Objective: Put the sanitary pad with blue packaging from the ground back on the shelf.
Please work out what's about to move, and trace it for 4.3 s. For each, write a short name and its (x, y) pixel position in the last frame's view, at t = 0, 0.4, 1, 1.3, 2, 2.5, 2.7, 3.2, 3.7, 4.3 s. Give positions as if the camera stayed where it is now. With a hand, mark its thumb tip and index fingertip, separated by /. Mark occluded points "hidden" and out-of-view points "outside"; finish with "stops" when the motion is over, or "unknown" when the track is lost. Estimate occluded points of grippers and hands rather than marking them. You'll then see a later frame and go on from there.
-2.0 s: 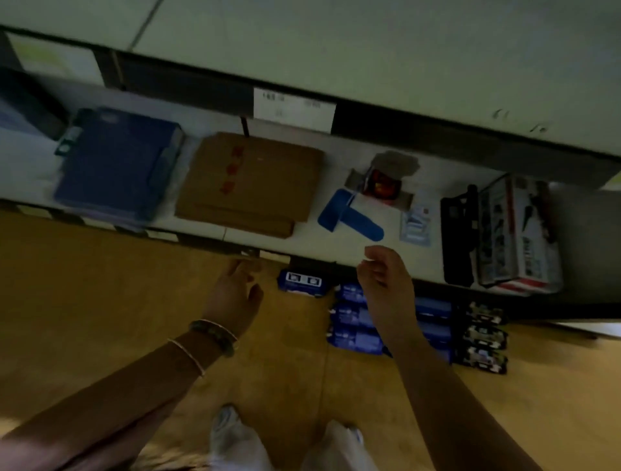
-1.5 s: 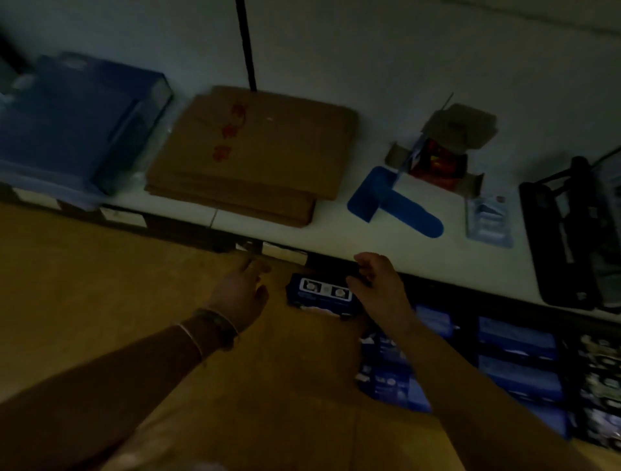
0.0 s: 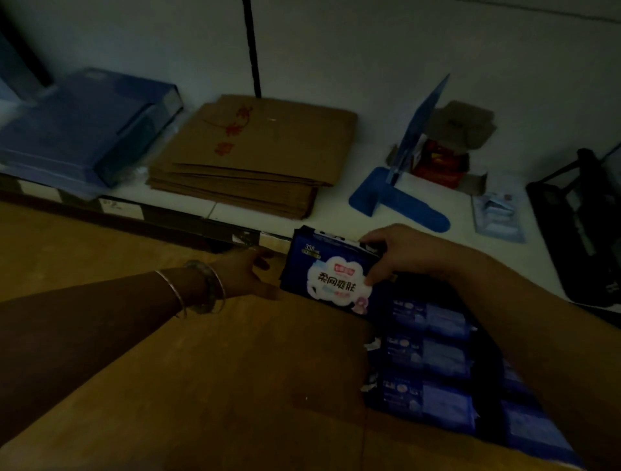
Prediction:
navy sanitary pad pack with cloud label: (333, 273) (361, 208) (344, 144) outside hidden hidden hidden hidden hidden hidden
left hand: (287, 295)/(278, 248) (316, 235)/(318, 207) (306, 131)/(294, 163) unknown
right hand: (363, 282)/(353, 253) (388, 201)/(379, 162) (366, 112)/(395, 95) unknown

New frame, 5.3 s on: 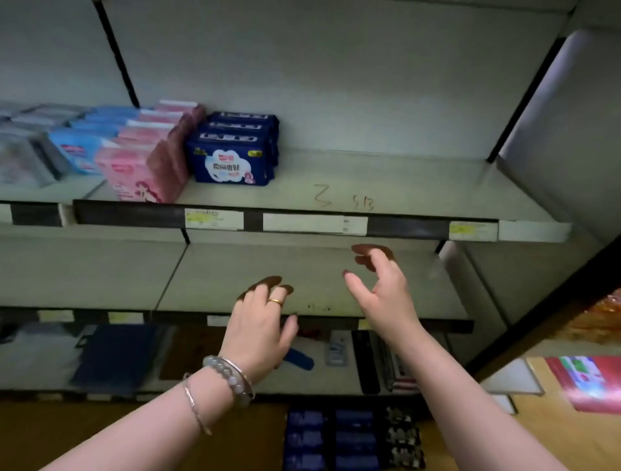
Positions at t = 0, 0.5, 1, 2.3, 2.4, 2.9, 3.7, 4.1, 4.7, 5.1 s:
blue sanitary pad pack with woman illustration: (305, 462) (305, 462) (305, 462) (304, 466) (304, 465) (302, 468) (296, 420) (294, 423) (301, 427) (308, 390)
left hand: (295, 330)/(287, 302) (260, 374)/(255, 349) (273, 425)/(267, 422) (286, 454)/(286, 434) (287, 455)/(286, 436) (277, 456)/(275, 434) (286, 440)/(281, 415) (287, 436)/(281, 424) (286, 444)/(278, 431) (285, 406)/(272, 392)
right hand: (345, 273)/(349, 250) (317, 349)/(318, 332) (320, 390)/(319, 378) outside/(312, 448) outside/(311, 450) (314, 469)/(309, 451) (307, 414)/(314, 395) (305, 422)/(315, 401) (318, 429)/(329, 404) (326, 393)/(353, 359)

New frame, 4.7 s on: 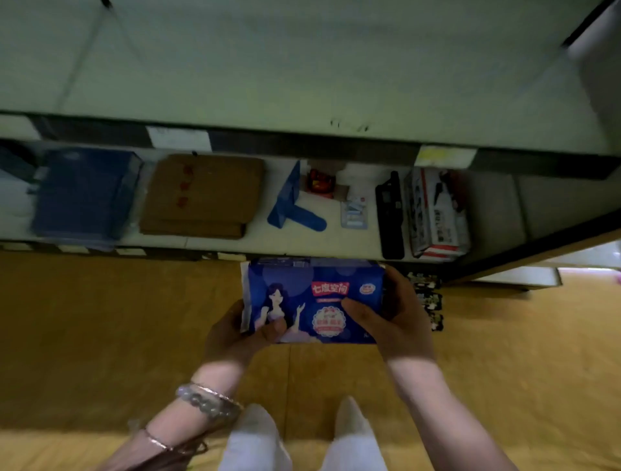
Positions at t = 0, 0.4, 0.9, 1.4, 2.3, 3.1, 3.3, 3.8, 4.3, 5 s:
blue sanitary pad pack with woman illustration: (314, 302) (366, 233) hidden hidden outside outside outside outside stops
left hand: (288, 324)/(274, 305) (272, 286)/(219, 236) unknown
right hand: (345, 306)/(367, 270) (491, 246)/(551, 132) unknown

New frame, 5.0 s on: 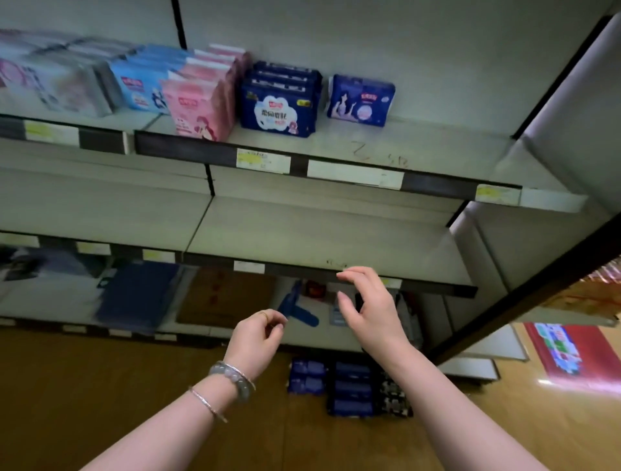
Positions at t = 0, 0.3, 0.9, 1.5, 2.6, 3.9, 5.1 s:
blue sanitary pad pack with woman illustration: (307, 386) (307, 386) (307, 386) (307, 386) (305, 378) (408, 304) (379, 139)
left hand: (281, 322)/(288, 317) (304, 330)/(308, 324) (304, 350)/(305, 347) (285, 374)/(285, 364) (295, 390)/(283, 364) (400, 327)/(384, 301) (328, 116)/(314, 89)
right hand: (340, 294)/(337, 278) (368, 311)/(363, 297) (351, 342)/(348, 333) (315, 374)/(317, 365) (310, 387)/(316, 371) (438, 298)/(448, 271) (390, 147)/(411, 117)

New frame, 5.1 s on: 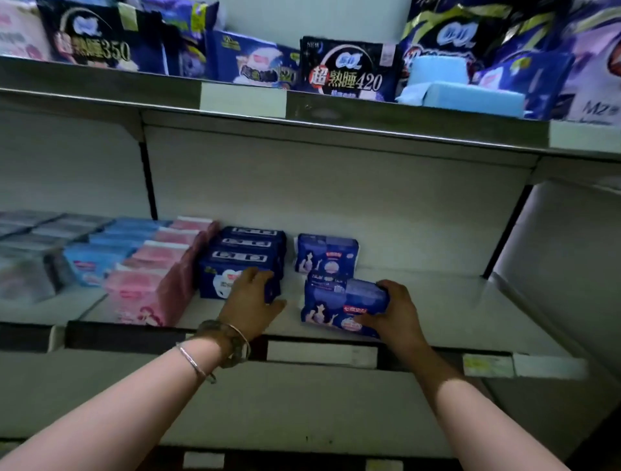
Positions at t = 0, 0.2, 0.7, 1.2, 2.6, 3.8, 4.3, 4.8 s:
blue sanitary pad pack with woman illustration: (345, 306) (338, 299) (328, 280) (322, 270) stops
left hand: (285, 296)/(271, 266) (275, 278)/(265, 248) (274, 277)/(265, 251) (270, 289)/(265, 253) (392, 398)/(381, 348) outside outside outside
right hand: (357, 321)/(374, 286) (350, 307)/(365, 275) (343, 279)/(343, 256) (337, 272)/(337, 249) (427, 369)/(423, 344) outside outside outside

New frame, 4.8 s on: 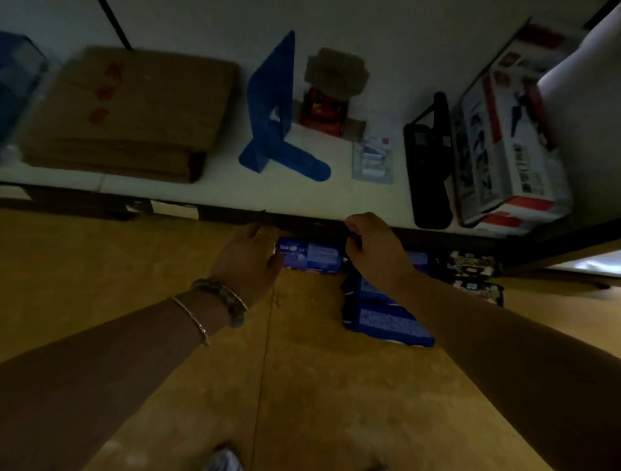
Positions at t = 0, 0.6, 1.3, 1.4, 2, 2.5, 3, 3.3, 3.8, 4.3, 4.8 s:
blue sanitary pad pack with woman illustration: (310, 255) (304, 255) (307, 241) (306, 234) hidden hidden hidden hidden hidden hidden hidden
left hand: (278, 249)/(278, 226) (268, 257)/(266, 235) (272, 254)/(258, 215) (274, 255)/(255, 205) unknown
right hand: (348, 237)/(345, 223) (311, 267)/(312, 236) (314, 261)/(321, 228) (322, 254)/(325, 220) unknown

